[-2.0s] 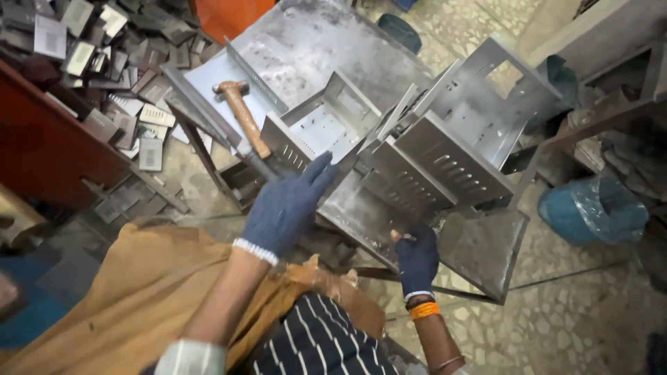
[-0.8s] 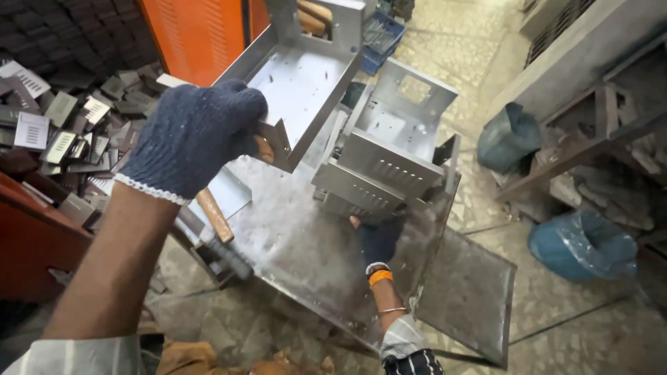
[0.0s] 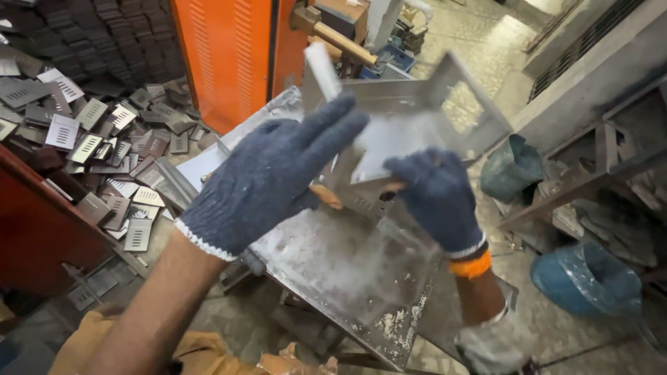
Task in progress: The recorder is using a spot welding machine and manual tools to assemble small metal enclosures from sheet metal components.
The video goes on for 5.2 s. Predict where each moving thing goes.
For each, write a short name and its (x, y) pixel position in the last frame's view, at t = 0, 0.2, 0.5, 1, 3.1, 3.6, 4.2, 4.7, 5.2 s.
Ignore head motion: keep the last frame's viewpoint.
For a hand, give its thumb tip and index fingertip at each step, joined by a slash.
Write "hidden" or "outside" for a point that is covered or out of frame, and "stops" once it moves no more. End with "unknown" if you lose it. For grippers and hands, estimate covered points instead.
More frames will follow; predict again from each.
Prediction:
open metal enclosure with window cutout: (412, 133) (437, 101) (419, 112) (377, 149) hidden hidden hidden hidden hidden
left hand: (339, 194)/(356, 136) (321, 250)/(317, 165) (248, 332)/(235, 273) outside outside outside outside outside outside
right hand: (394, 182)/(389, 166) (400, 119)/(403, 101) (395, 121)/(395, 121) (129, 345)/(121, 342) unknown

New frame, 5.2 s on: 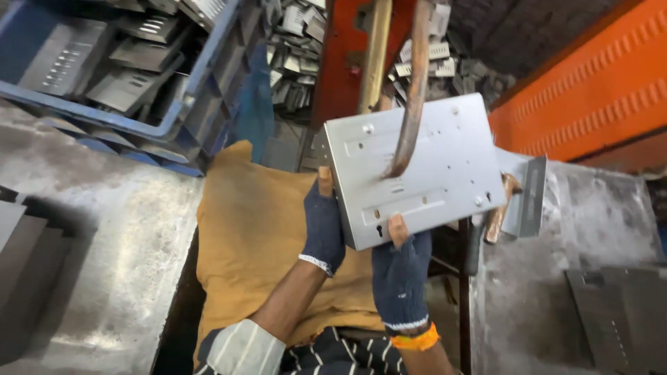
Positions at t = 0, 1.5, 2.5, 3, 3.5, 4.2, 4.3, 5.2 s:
perforated sheet metal chassis: (415, 170) (443, 111) (441, 127) (440, 124) (436, 105) (417, 114) (407, 111) (400, 113)
small louvered metal panel: (336, 187) (358, 126) (403, 205) (408, 210) (433, 190) (413, 197) (394, 197) (375, 194)
left hand: (322, 170)/(343, 174) (386, 164)/(345, 103) (358, 166)/(367, 155) (355, 183)/(366, 169) (401, 192)/(387, 151) (368, 196)/(350, 144) (355, 195)/(340, 143) (332, 176)/(317, 142)
right hand: (396, 218)/(405, 194) (427, 155)/(427, 136) (463, 165)/(465, 137) (461, 164)/(475, 127) (477, 129)/(462, 109) (454, 138)/(442, 112) (445, 143)/(438, 114) (438, 152)/(427, 130)

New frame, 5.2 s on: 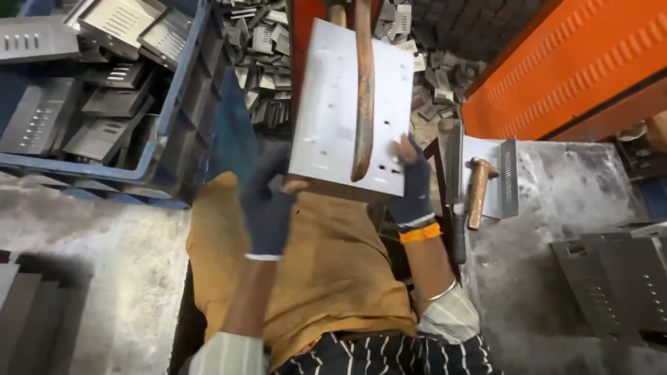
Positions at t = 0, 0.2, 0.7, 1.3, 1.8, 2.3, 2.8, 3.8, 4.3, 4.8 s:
perforated sheet metal chassis: (352, 109) (346, 149) (410, 152) (387, 146) (374, 201) (290, 244) (276, 166) (283, 149) (302, 168) (450, 263)
small louvered metal panel: (344, 191) (318, 191) (326, 169) (320, 159) (299, 211) (345, 232) (352, 180) (360, 172) (375, 179) (500, 266)
left hand: (299, 181)/(278, 151) (315, 175)/(284, 162) (345, 180)/(322, 124) (337, 176)/(322, 120) (249, 181)/(289, 153) (273, 202)/(271, 229) (312, 142)/(296, 138) (320, 151)/(305, 146) (320, 155)/(306, 157) (430, 243)/(408, 256)
right hand: (396, 140)/(384, 121) (390, 162)/(400, 138) (373, 143)/(388, 160) (368, 154)/(385, 163) (359, 181)/(374, 187) (410, 196)/(400, 188) (348, 189)/(362, 132) (357, 183)/(365, 134) (374, 179)/(381, 136) (484, 255)/(457, 219)

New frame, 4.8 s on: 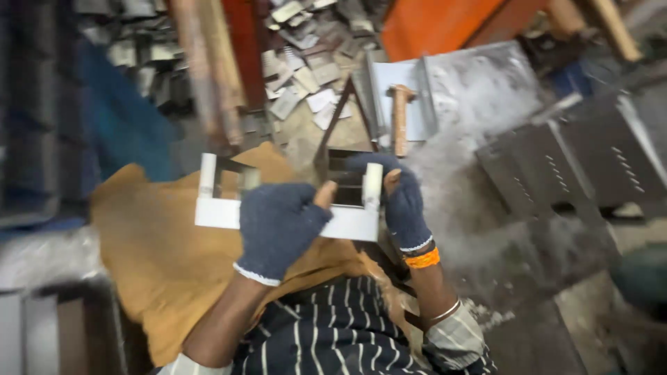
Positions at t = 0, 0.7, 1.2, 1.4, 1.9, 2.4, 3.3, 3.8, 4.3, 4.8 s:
perforated sheet metal chassis: (287, 208) (492, 191) (509, 187) (515, 179) (524, 166) (524, 168) (402, 169) stops
small louvered metal panel: (370, 193) (428, 206) (443, 212) (448, 200) (455, 181) (452, 184) (418, 189) stops
perforated sheet metal chassis: hidden hidden hidden hidden hidden hidden outside outside (126, 202) (146, 193)
left hand: (333, 188)/(319, 207) (420, 221)/(422, 197) (417, 224)/(419, 204) (415, 223)/(418, 206) (414, 223)/(418, 205) (401, 221)/(404, 213) (18, 346)/outside outside outside outside
right hand: (388, 183)/(363, 155) (428, 214)/(442, 208) (447, 216)/(457, 214) (454, 207)/(464, 204) (458, 190)/(468, 188) (452, 183)/(467, 174) (185, 270)/(181, 265) (41, 320)/outside (222, 214)/(207, 186) (231, 212)/(222, 186)

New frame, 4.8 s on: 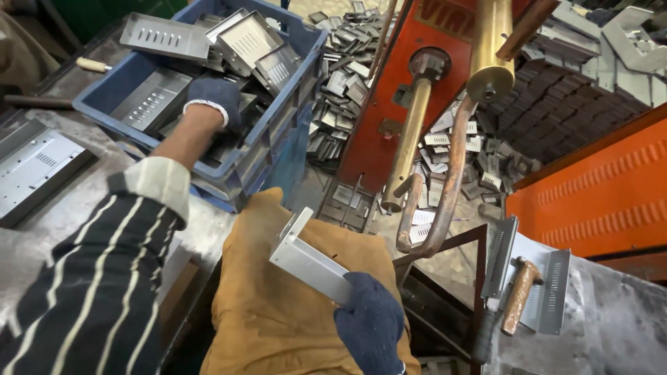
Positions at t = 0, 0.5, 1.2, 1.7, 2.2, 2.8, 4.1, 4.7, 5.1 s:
perforated sheet metal chassis: (316, 266) (334, 232) (488, 248) (454, 260) (450, 259) (463, 223) (470, 197) (437, 222) (466, 214)
small louvered metal panel: hidden (197, 92) (336, 204) (365, 259) (367, 252) (385, 216) (385, 207) (394, 288) (423, 284)
left hand: (232, 108)/(228, 104) (190, 123)/(175, 124) (320, 232)/(333, 210) (349, 242)/(370, 262) (360, 238)/(380, 251) (400, 267)/(377, 204) (371, 235)/(371, 192) (365, 255)/(380, 218) (390, 243)/(405, 227)
right hand: (340, 305)/(349, 280) (360, 325)/(377, 292) (500, 281)/(499, 254) (429, 303)/(442, 278) (429, 305)/(436, 279) (448, 262)/(449, 241) (453, 244)/(459, 222) (474, 255)/(463, 234) (490, 248)/(489, 223)

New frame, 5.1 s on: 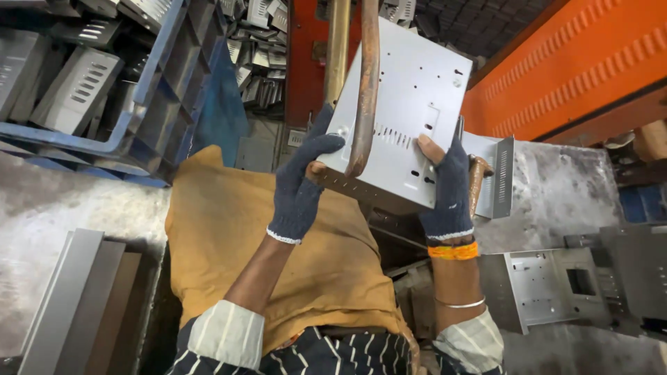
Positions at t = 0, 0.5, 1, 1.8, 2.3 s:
perforated sheet metal chassis: (394, 112) (396, 97) (406, 99) (394, 92) (367, 101)
small louvered metal panel: (367, 194) (371, 190) (388, 186) (384, 182) (355, 189)
left hand: (323, 162)/(338, 143) (328, 160)/(341, 143) (337, 169)/(348, 145) (381, 202)/(323, 130) (338, 205)/(294, 143)
right hand: (423, 141)/(421, 117) (424, 137)/(428, 109) (436, 129)/(430, 104) (426, 121)/(421, 95) (397, 127)/(393, 97)

